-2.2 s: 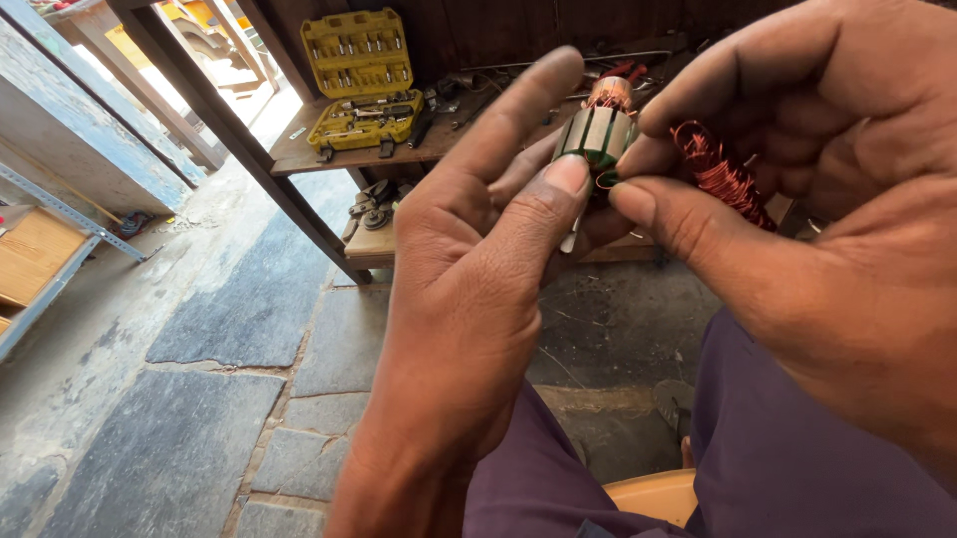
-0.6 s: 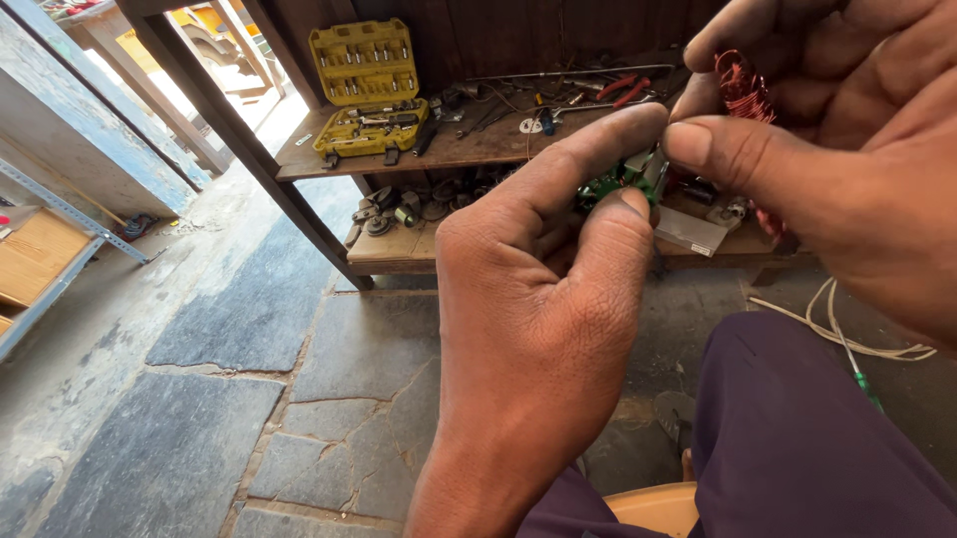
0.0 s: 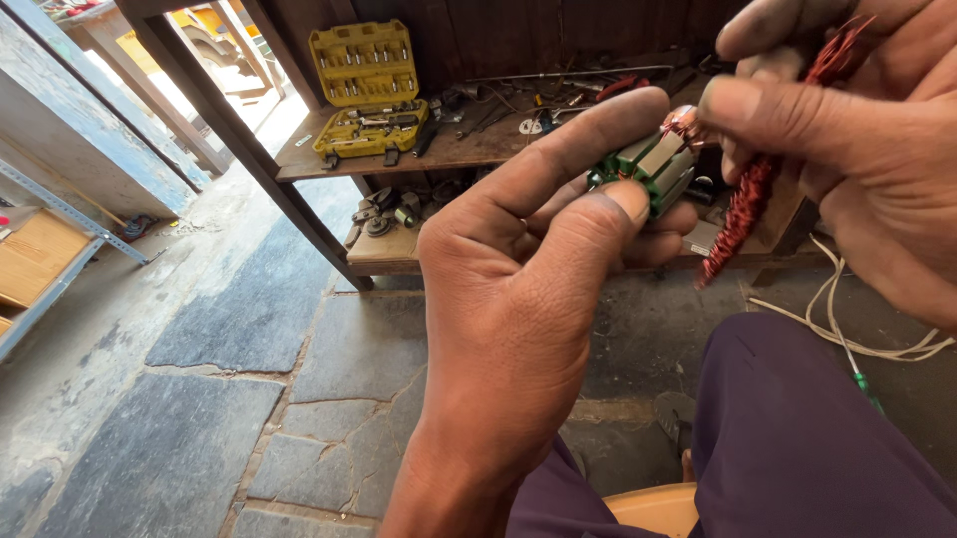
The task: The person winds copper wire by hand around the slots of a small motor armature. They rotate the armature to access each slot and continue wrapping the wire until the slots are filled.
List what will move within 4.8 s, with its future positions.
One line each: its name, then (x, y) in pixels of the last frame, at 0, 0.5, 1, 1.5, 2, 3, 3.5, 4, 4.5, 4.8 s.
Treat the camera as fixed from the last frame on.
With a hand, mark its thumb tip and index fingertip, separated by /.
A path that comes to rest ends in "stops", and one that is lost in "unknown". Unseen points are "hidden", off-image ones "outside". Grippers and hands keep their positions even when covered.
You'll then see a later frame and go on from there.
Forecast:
small motor armature: (652, 164) (661, 160) (635, 162) (634, 148) (660, 145) (644, 152) (622, 169) (604, 172) (577, 173) (572, 180)
bundle of copper wire: (766, 167) (781, 163) (834, 119) (844, 118) (890, 98) (878, 117) (799, 137) (754, 142) (712, 192) (686, 221)
left hand: (624, 192)/(643, 106) (617, 183)/(647, 98) (576, 187)/(609, 107) (597, 165)/(609, 74) (633, 184)/(628, 93) (619, 188)/(613, 97) (576, 164)/(602, 125) (554, 159)/(588, 116) (514, 168)/(589, 106) (505, 179)/(583, 124)
right hand: (734, 83)/(735, 55) (739, 55)/(760, 121) (741, 63)/(713, 86) (734, 91)/(732, 109) (740, 93)/(745, 129) (710, 123)/(708, 112) (671, 137)/(677, 129) (648, 150)/(643, 148) (624, 179)/(628, 151) (610, 220)/(611, 177)

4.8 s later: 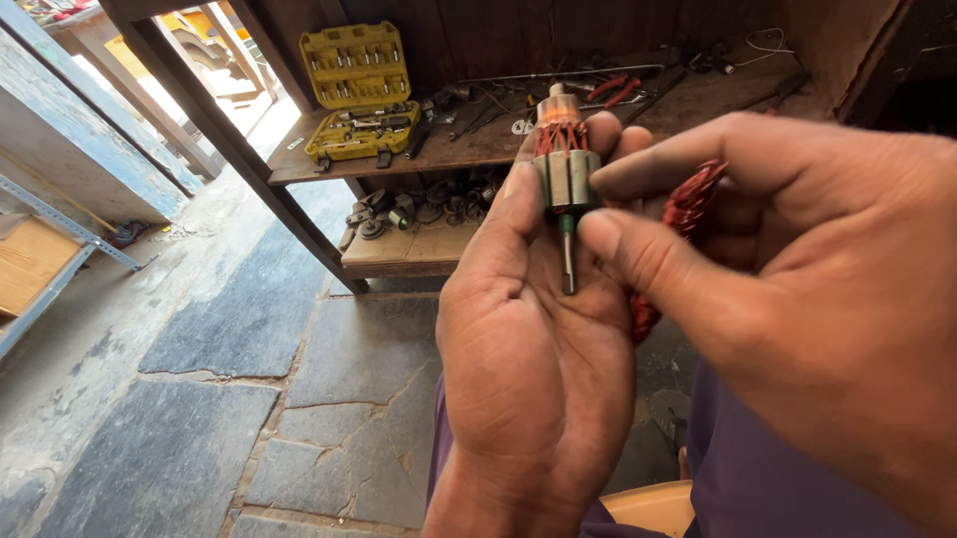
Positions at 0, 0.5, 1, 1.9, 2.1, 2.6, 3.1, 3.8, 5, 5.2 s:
small motor armature: (565, 176) (545, 176) (577, 178) (631, 188) (628, 185) (610, 167) (546, 145) (529, 132) (377, 161) (352, 171)
bundle of copper wire: (680, 217) (620, 232) (632, 193) (693, 194) (699, 190) (697, 191) (651, 223) (741, 114) (833, 131) (875, 148)
left hand: (497, 176)/(576, 120) (485, 185)/(513, 126) (531, 170)/(554, 129) (594, 175)/(617, 149) (588, 170)/(616, 148) (582, 170)/(585, 140) (527, 163)/(519, 109) (542, 160)/(503, 85) (364, 157)/(339, 128) (337, 163)/(312, 135)
right hand: (603, 217)/(604, 173) (609, 264)/(592, 205) (600, 234)/(601, 190) (680, 138)/(663, 114) (675, 147)/(678, 111) (645, 189)/(672, 144) (696, 180)/(656, 153) (842, 56)/(806, 91) (914, 126)/(895, 133) (940, 129)/(929, 145)

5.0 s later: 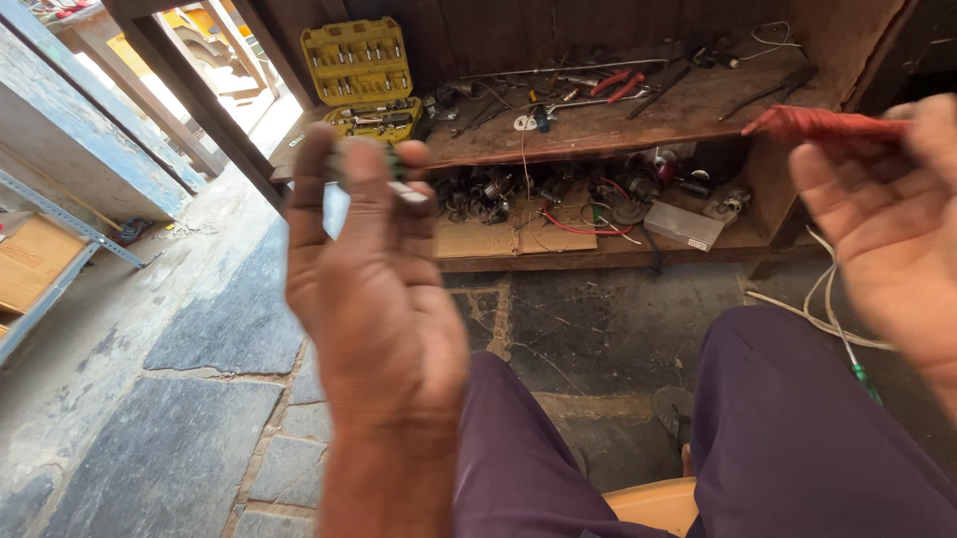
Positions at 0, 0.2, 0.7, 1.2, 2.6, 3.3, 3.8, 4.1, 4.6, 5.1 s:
small motor armature: (371, 161) (346, 172) (274, 169) (131, 205) (516, 157) (517, 165) (518, 168) (524, 160) (539, 159) (561, 169)
bundle of copper wire: (834, 126) (879, 143) (855, 183) hidden hidden hidden hidden hidden hidden (842, 402)
left hand: (356, 157)/(332, 128) (329, 163)/(305, 136) (251, 162)/(219, 139) (68, 187)/(46, 172) (506, 169)/(495, 113) (505, 179)/(499, 141) (497, 178)/(497, 145) (490, 170)/(505, 141) (520, 170)/(513, 137) (583, 194)/(539, 141)
right hand: (917, 119)/(898, 127) (945, 122)/(933, 139) (924, 156)/(918, 168) (901, 190)/(892, 198) (586, 191)/(560, 173) (578, 195)/(563, 184) (570, 204)/(558, 180) (574, 195)/(560, 169) (582, 178)/(568, 148) (614, 156)/(607, 145)

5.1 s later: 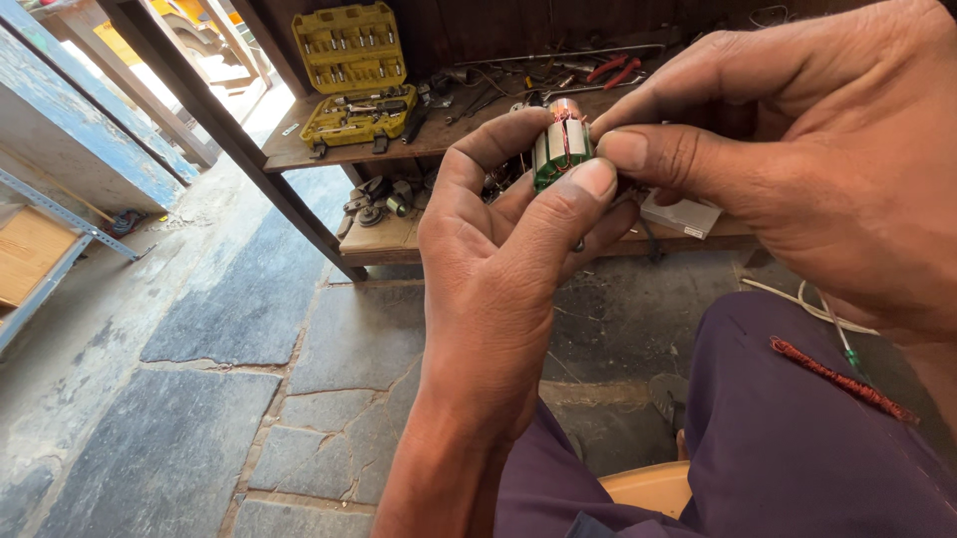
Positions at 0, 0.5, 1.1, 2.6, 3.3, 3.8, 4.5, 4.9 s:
small motor armature: (565, 146) (573, 151) (612, 156) (591, 129) (588, 104) (544, 94) (586, 101) (577, 127)
left hand: (588, 170)/(542, 119) (580, 166)/(559, 126) (613, 176)/(586, 120) (581, 156)/(560, 101) (592, 152)/(551, 88) (563, 121)/(503, 78) (613, 141)/(563, 64) (601, 157)/(560, 90)
right hand: (620, 132)/(613, 121) (614, 128)/(607, 109) (661, 75)/(656, 75) (660, 101)/(650, 98) (645, 89)/(642, 76) (620, 147)/(600, 132) (633, 91)/(628, 84) (638, 99)/(622, 92)

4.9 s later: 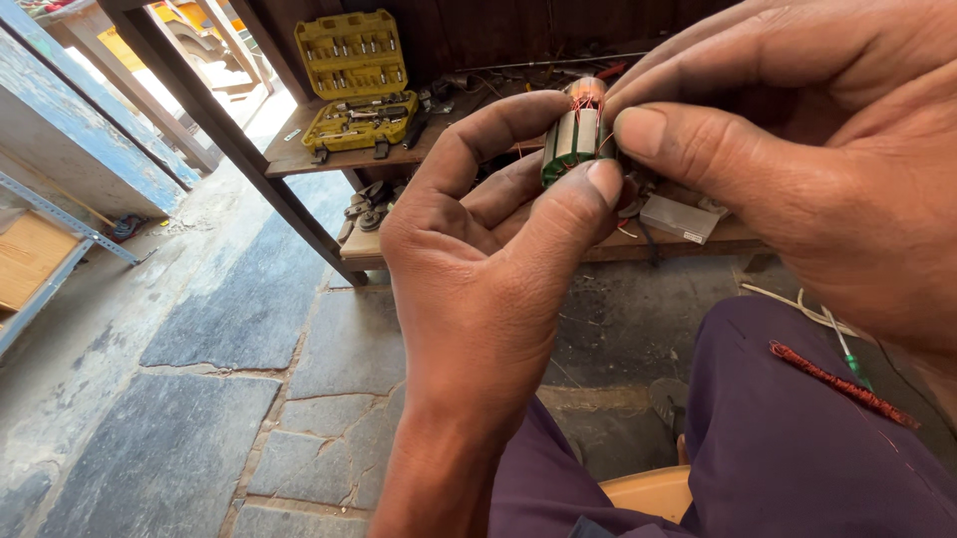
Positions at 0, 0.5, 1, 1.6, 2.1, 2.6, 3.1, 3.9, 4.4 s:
small motor armature: (577, 139) (613, 150) (626, 139) (591, 115) (566, 109) (549, 101) (556, 106) (591, 126) (600, 128)
left hand: (600, 169)/(560, 103) (614, 185)/(596, 106) (625, 183)/(594, 89) (575, 154)/(546, 80) (561, 150)/(517, 88) (537, 146)/(508, 84) (554, 149)/(509, 87) (590, 192)/(564, 59) (611, 169)/(583, 71)
right hand: (637, 112)/(621, 106) (656, 78)/(654, 93) (700, 32)/(695, 48) (668, 76)/(661, 80) (645, 93)/(635, 86) (637, 127)/(615, 117) (630, 137)/(615, 127) (608, 163)/(593, 151) (632, 105)/(644, 105)

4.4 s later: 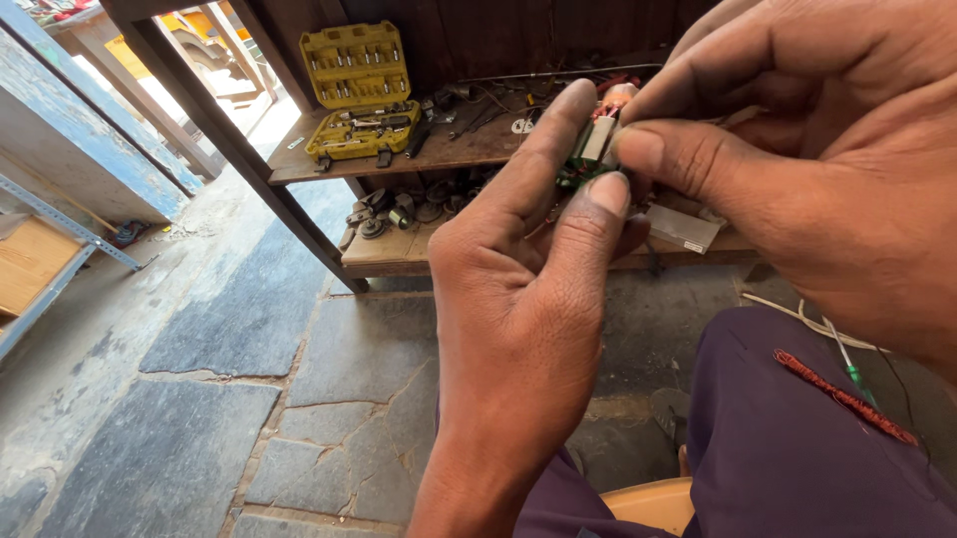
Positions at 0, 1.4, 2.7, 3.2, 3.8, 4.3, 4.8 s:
small motor armature: (598, 140) (633, 141) (623, 150) (598, 148) (583, 144) (552, 138) (524, 128)
left hand: (609, 181)/(581, 84) (598, 163)/(610, 79) (607, 183)/(598, 86) (568, 174)/(575, 109) (597, 165)/(555, 118) (565, 151)/(525, 114) (545, 152)/(494, 108)
right hand: (630, 118)/(641, 118) (710, 69)/(695, 79) (684, 125)/(675, 117) (640, 130)/(636, 125) (641, 117)/(621, 103) (601, 146)/(577, 123) (579, 139)/(560, 124)

